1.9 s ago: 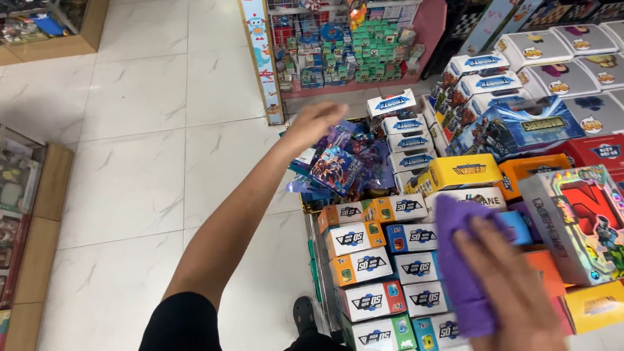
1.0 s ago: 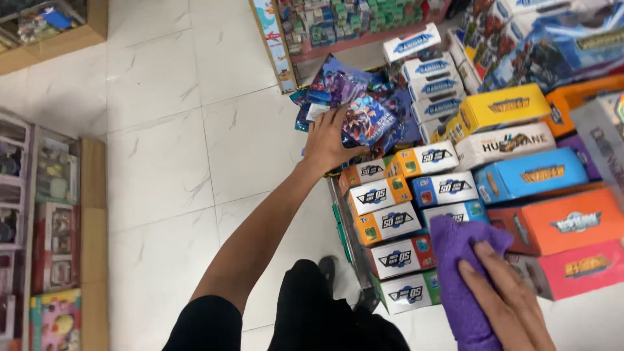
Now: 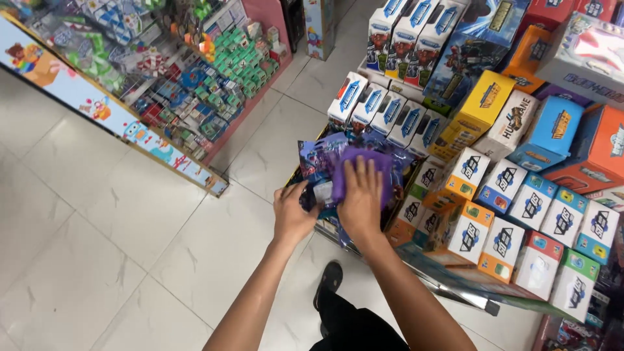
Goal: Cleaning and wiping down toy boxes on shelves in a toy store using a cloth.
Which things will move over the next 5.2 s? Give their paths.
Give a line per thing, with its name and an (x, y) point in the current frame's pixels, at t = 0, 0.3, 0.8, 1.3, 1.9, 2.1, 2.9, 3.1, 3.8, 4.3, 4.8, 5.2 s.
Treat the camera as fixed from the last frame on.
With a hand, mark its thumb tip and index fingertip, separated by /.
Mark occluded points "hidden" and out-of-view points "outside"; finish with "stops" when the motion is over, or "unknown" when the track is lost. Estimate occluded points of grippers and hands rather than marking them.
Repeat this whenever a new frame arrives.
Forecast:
purple cloth: (361, 174) (380, 139) (387, 98) (384, 101) (371, 164) (368, 175) (369, 196) (364, 239) (381, 176) (342, 171) (333, 130) (293, 117)
white Tobot box with red toy: (347, 99) (347, 99) (352, 73) (351, 96) stops
purple foil toy packet: (320, 161) (320, 161) (320, 161) (320, 161) (320, 161) (320, 161) (320, 161) (320, 159) (332, 155) (336, 148) (345, 145) (345, 145)
left hand: (320, 206)/(306, 181) (310, 172)/(292, 147) (340, 90)/(342, 61) (337, 111)/(342, 74) (335, 120)/(343, 85) (336, 125)/(342, 91) (319, 117)/(320, 98) (304, 155)/(299, 154) (318, 148)/(310, 149) (319, 148)/(311, 146) (279, 121)/(283, 119) (281, 65)/(282, 68)
right hand: (350, 191)/(354, 160) (370, 157)/(381, 125) (368, 117)/(381, 88) (369, 120)/(381, 91) (363, 173)/(380, 151) (359, 182)/(377, 161) (361, 199)/(382, 183) (361, 239)/(376, 231) (359, 193)/(381, 165) (317, 188)/(327, 154) (313, 145)/(337, 124) (277, 127)/(296, 112)

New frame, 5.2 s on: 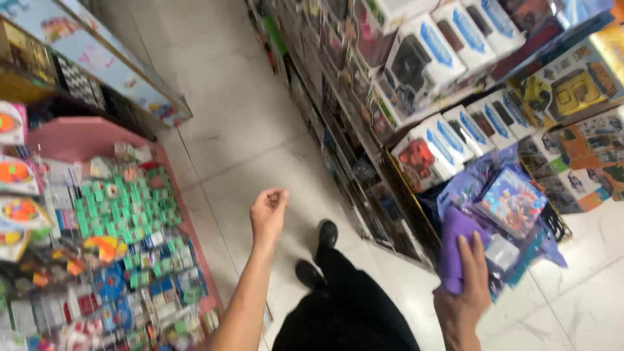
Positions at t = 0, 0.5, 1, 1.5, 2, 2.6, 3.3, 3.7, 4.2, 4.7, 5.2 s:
purple cloth: (458, 246) (464, 44) outside outside outside outside outside outside outside outside outside
left hand: (287, 197)/(285, 196) (345, 32)/(321, 24) outside outside outside outside outside outside outside outside (320, 17)/outside
right hand: (453, 270)/(465, 241) (446, 76)/(462, 26) outside outside outside outside outside outside outside outside (397, 16)/outside

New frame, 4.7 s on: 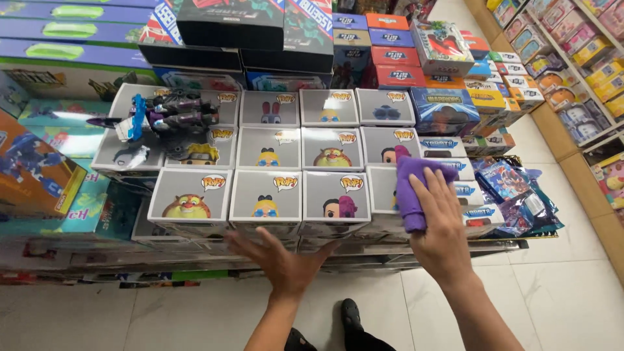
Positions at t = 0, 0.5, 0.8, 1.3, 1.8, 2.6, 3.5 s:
purple cloth: (419, 190) (491, 171) (485, 169) (568, 260) (490, 258) (504, 164) (584, 170)
left hand: (333, 241)/(257, 231) (353, 240)/(325, 231) (393, 238)/(385, 222) (401, 253)/(399, 240) (446, 291)/(430, 266) (453, 284)/(435, 265) (455, 244)/(438, 228)
right hand: (414, 213)/(414, 175) (469, 200)/(470, 164) (486, 190)/(480, 158) (574, 258)/(573, 246) (496, 261)/(496, 240) (497, 187)/(494, 162) (572, 184)/(575, 161)

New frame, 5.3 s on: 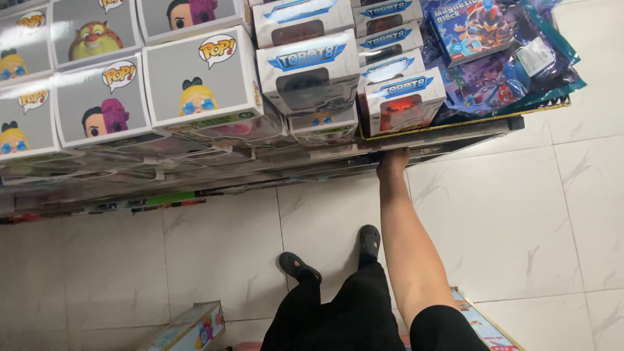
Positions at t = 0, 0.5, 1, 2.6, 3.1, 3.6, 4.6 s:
purple cloth: hidden (468, 142) (464, 145) outside outside outside outside
right hand: (399, 138)/(400, 132) (441, 134)/(452, 124) (440, 147)/(446, 132) (6, 257)/outside outside outside outside

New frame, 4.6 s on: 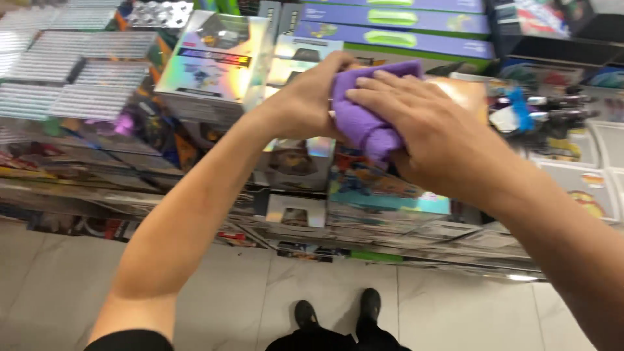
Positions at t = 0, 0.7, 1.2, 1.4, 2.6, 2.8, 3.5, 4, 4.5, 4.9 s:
purple cloth: (371, 109) (573, 18) outside outside (501, 133) (291, 112) (182, 58) (179, 43) (296, 76) (284, 78)
orange robot toy box: (419, 122) (428, 63) (395, 94) (402, 108) (410, 110) stops
left hand: (359, 142)/(363, 67) (371, 89)/outside (356, 105)/(365, 38) (361, 122)/(369, 57) (285, 152)/(236, 122) (319, 174)/(234, 152) (251, 131)/(151, 126) (240, 90)/(133, 84) (242, 107)/(132, 81) (239, 106)/(140, 81)
right hand: (395, 141)/(369, 86) (587, 48)/(567, 14) outside outside (477, 149)/(483, 100) (305, 140)/(288, 97) (221, 69)/(182, 32) (216, 54)/(173, 30) (295, 94)/(295, 61) (281, 98)/(277, 77)

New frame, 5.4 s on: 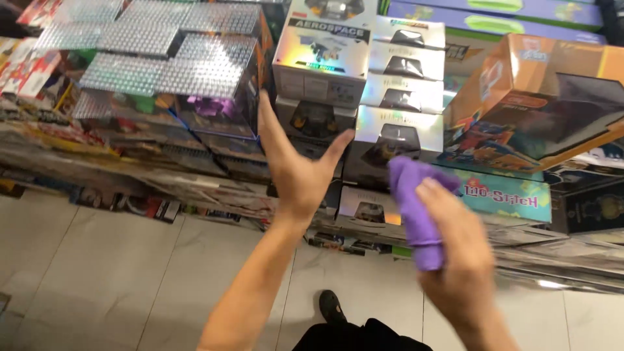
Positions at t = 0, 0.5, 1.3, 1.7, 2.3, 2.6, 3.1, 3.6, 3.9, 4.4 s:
purple cloth: (419, 207) (378, 215) (315, 183) (307, 200) (470, 305) (493, 307) (499, 263) (523, 259) (560, 274) (515, 222)
left hand: (347, 135)/(264, 98) (338, 220)/(339, 217) (333, 221)/(338, 212) (325, 215)/(333, 208) (341, 217)/(322, 210) (344, 234)/(335, 225) (310, 336)/(296, 328) (301, 341)/(298, 343) (312, 334)/(303, 340) outside
right hand: (416, 222)/(421, 188) (364, 236)/(356, 206) (310, 201)/(302, 172) (313, 219)/(293, 190) (478, 303)/(477, 291) (506, 306)/(499, 294) (503, 266)/(507, 259) (514, 271)/(538, 258) (551, 284)/(575, 264) (508, 239)/(525, 213)

